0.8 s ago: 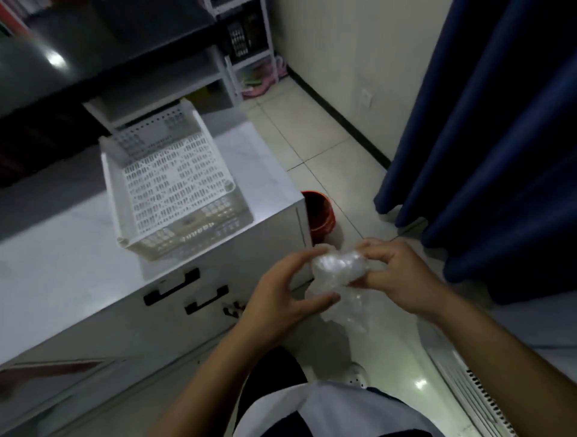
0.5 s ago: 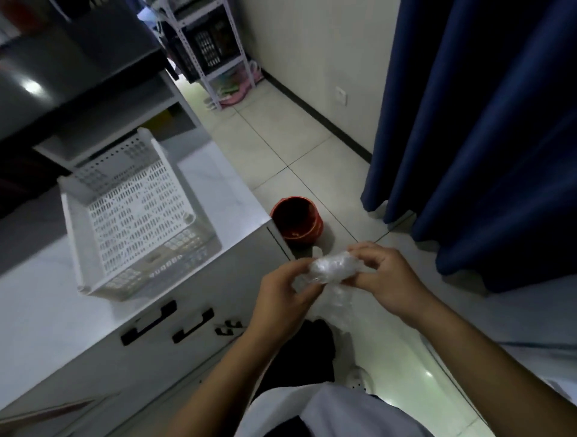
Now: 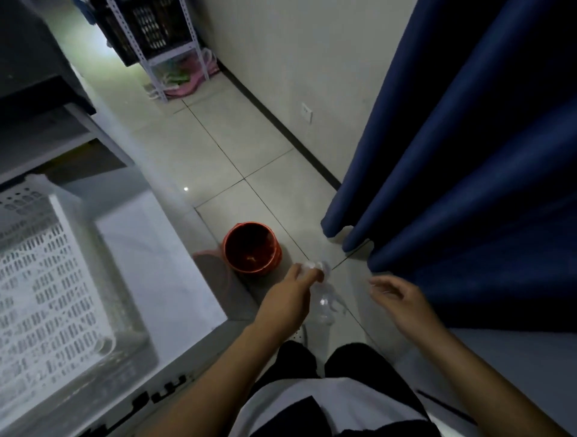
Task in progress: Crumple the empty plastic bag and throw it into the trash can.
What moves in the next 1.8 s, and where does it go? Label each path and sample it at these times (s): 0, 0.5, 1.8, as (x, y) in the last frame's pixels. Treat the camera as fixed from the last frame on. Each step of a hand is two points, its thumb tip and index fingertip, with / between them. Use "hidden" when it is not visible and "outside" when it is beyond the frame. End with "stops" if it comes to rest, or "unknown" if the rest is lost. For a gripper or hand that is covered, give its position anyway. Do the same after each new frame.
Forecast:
clear plastic bag: (320, 285) (273, 223) (248, 244)
left hand: (310, 291)/(323, 275) (302, 248)/(288, 225) (267, 248)/(252, 241)
right hand: (367, 294)/(366, 285) (317, 237)/(318, 220) (291, 240)/(290, 229)

